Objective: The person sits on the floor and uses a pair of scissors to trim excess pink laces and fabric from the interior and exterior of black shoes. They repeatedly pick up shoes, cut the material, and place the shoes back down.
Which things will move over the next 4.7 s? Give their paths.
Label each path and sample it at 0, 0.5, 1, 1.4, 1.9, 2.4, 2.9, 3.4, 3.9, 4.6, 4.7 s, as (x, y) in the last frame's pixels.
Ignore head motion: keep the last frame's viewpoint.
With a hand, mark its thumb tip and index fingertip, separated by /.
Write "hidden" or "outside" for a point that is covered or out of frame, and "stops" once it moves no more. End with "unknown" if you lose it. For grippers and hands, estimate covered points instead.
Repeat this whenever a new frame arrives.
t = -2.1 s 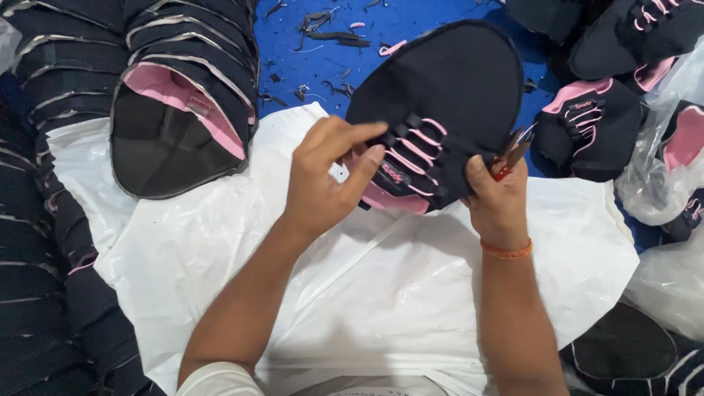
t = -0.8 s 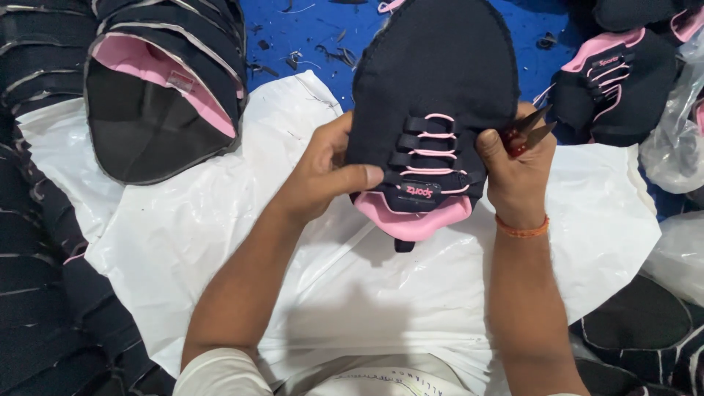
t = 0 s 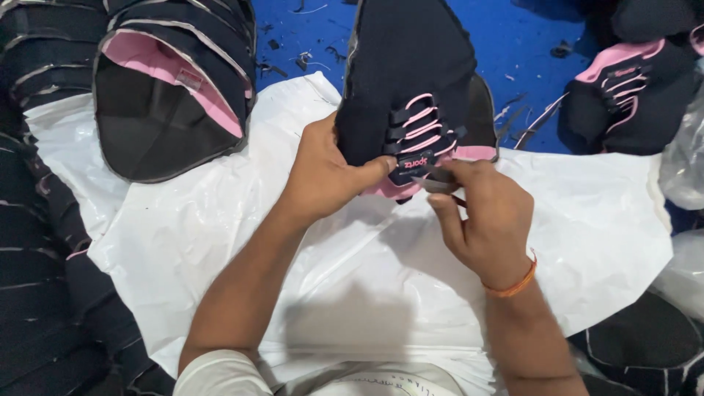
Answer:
black shoe upper with pink laces: (405, 97) (408, 94) (404, 97) (406, 105) (399, 104) (401, 109) (397, 108) (397, 109) (396, 116) (403, 208) (396, 210)
red-handled thread snips: (440, 184) (424, 171) (421, 169) (428, 174) (426, 183) (423, 187) (433, 189) (428, 181) (459, 171) (454, 177) (455, 175)
left hand: (390, 164)/(387, 128) (389, 164)/(388, 141) (391, 172)/(388, 149) (391, 178)/(392, 145) (387, 172)/(386, 140) (390, 173)/(388, 142) (387, 171)/(387, 140) (389, 171)/(387, 144) (384, 155)/(386, 126) (410, 188)/(409, 166) (411, 168)/(414, 160)
right hand: (427, 191)/(446, 166) (419, 185)/(434, 161) (417, 185)/(431, 160) (423, 192)/(443, 163) (419, 208)/(440, 173) (411, 204)/(431, 177) (422, 205)/(443, 180) (419, 200)/(442, 178) (418, 203)/(457, 150) (437, 177)/(460, 151) (436, 175)/(457, 150)

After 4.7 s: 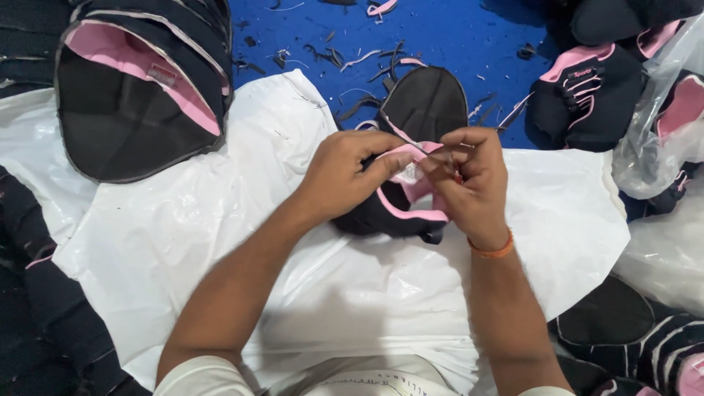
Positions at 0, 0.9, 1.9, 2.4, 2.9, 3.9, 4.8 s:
black shoe upper with pink laces: (391, 200) (390, 197) (401, 202) (397, 203) (392, 203) (376, 210) (372, 209)
red-handled thread snips: (449, 165) (447, 172) (468, 163) (438, 183) (426, 187) (417, 206) (431, 177)
left hand: (408, 158)/(410, 150) (398, 164)/(398, 155) (397, 175)/(397, 163) (396, 172)/(397, 165) (396, 171)/(398, 162) (396, 165)/(394, 160) (390, 170)/(396, 164)
right hand: (430, 165)/(451, 141) (438, 189)/(451, 161) (451, 176)/(465, 152) (434, 204)/(442, 172) (424, 205)/(436, 178) (423, 197)/(414, 183) (430, 196)/(440, 170)

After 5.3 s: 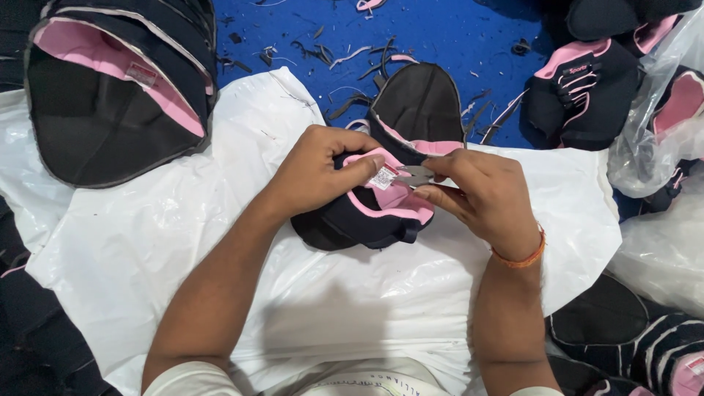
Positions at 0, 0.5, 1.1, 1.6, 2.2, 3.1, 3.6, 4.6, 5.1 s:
black shoe upper with pink laces: (363, 207) (361, 208) (361, 205) (357, 207) (357, 207) (361, 203) (362, 202) (389, 149) (427, 91)
red-handled thread snips: (418, 176) (415, 176) (414, 175) (407, 177) (407, 176) (411, 165) (414, 164) (448, 121) (541, 111)
left hand: (377, 165)/(385, 159) (376, 168)/(384, 158) (376, 165)/(382, 156) (376, 168)/(382, 158) (374, 168)/(381, 157) (374, 162)/(380, 154) (374, 162)/(378, 153) (364, 133)/(363, 117) (397, 185)/(392, 116)
right hand: (415, 196)/(432, 169) (415, 194)/(429, 171) (411, 196)/(429, 169) (408, 192)/(422, 177) (409, 194)/(425, 176) (409, 185)/(426, 161) (411, 183)/(424, 156) (449, 138)/(460, 123) (486, 134)/(493, 125)

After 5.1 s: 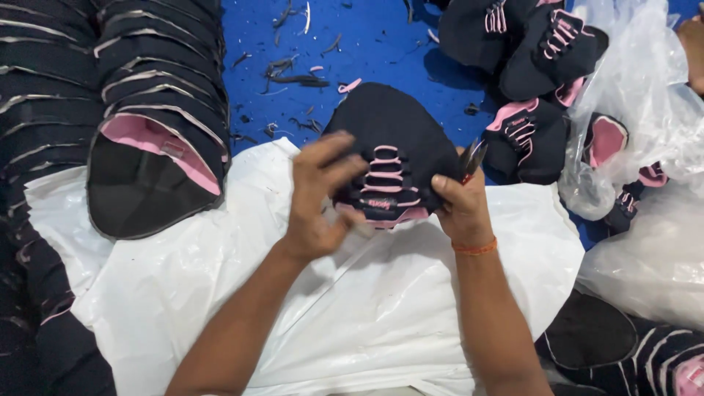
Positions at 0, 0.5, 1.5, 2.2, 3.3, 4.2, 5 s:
black shoe upper with pink laces: (391, 154) (374, 165) (364, 154) (380, 150) (387, 147) (387, 150) (378, 150)
red-handled thread snips: (473, 161) (459, 184) (439, 179) (461, 168) (469, 165) (462, 173) (457, 177)
left hand: (367, 207)/(358, 160) (348, 194)/(349, 184) (383, 218)/(380, 205) (361, 204)/(366, 199) (363, 196)/(355, 188) (350, 191)/(365, 180) (364, 190)/(361, 183)
right hand: (438, 180)/(444, 175) (425, 201)/(423, 179) (406, 190)/(414, 181) (427, 176)/(436, 169) (434, 172)/(442, 169) (431, 183)/(436, 173) (425, 186)/(434, 179)

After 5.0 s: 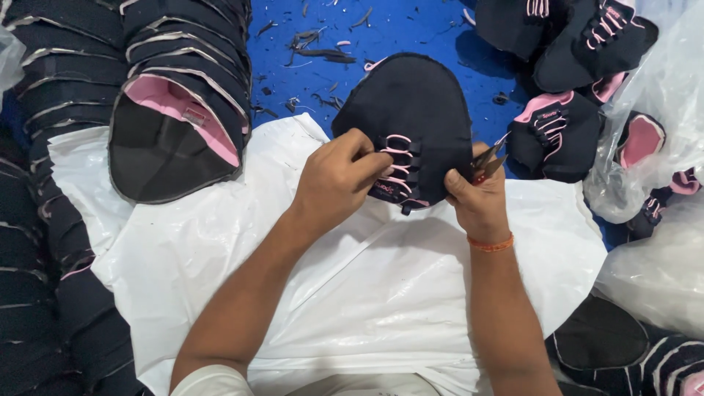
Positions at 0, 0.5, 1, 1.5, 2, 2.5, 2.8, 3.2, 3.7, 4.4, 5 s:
black shoe upper with pink laces: (405, 129) (403, 130) (394, 143) (391, 145) (432, 170) (371, 203) (196, 253) (199, 275) (193, 291) (217, 265) (219, 272)
red-handled thread snips: (487, 164) (484, 165) (472, 170) (458, 174) (529, 167) (495, 204) (579, 297) hidden hidden hidden hidden
left hand: (387, 170)/(384, 162) (372, 165)/(386, 149) (378, 170)/(367, 164) (374, 156)/(369, 149) (406, 228)/(413, 188) (295, 234)/(341, 192) (29, 316)/(113, 225) (85, 352)/(152, 270) (83, 354)/(159, 279) (140, 292)/(204, 228) (132, 318)/(192, 276)
right hand: (451, 172)/(461, 165) (448, 175)/(456, 166) (438, 178)/(447, 171) (428, 183)/(434, 173) (508, 152)/(492, 144) (446, 211)/(468, 159) (537, 302)/(574, 293) (514, 326)/(532, 324) (530, 308)/(520, 297) (491, 340)/(491, 314) (513, 345)/(510, 317)

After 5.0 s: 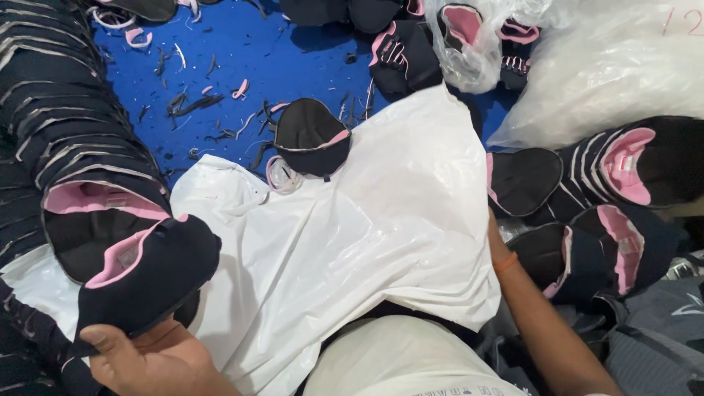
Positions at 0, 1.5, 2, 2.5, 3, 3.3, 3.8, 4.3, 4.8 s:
black shoe upper with pink laces: (148, 277) (346, 260) (350, 263) (342, 275) (119, 229) (126, 230) (97, 221) (75, 246) (64, 224)
red-handled thread snips: hidden (420, 210) (425, 210) (420, 219) (393, 215) (412, 203) (461, 144) (458, 122) (396, 100)
left hand: (85, 331)/(134, 294) (307, 273)/(278, 223) (309, 277)/(283, 229) (306, 296)/(273, 245) (58, 235)/(60, 210) (76, 222)/(63, 205) (152, 203)/(128, 204) (126, 188)/(79, 200) (109, 163)/(53, 174)
right hand: (465, 207)/(453, 190) (381, 229)/(376, 184) (377, 241)/(378, 191) (375, 236)/(377, 198) (360, 228)/(355, 208) (378, 206)/(375, 198) (418, 144)/(420, 136) (423, 120)/(422, 115) (370, 103)/(371, 99)

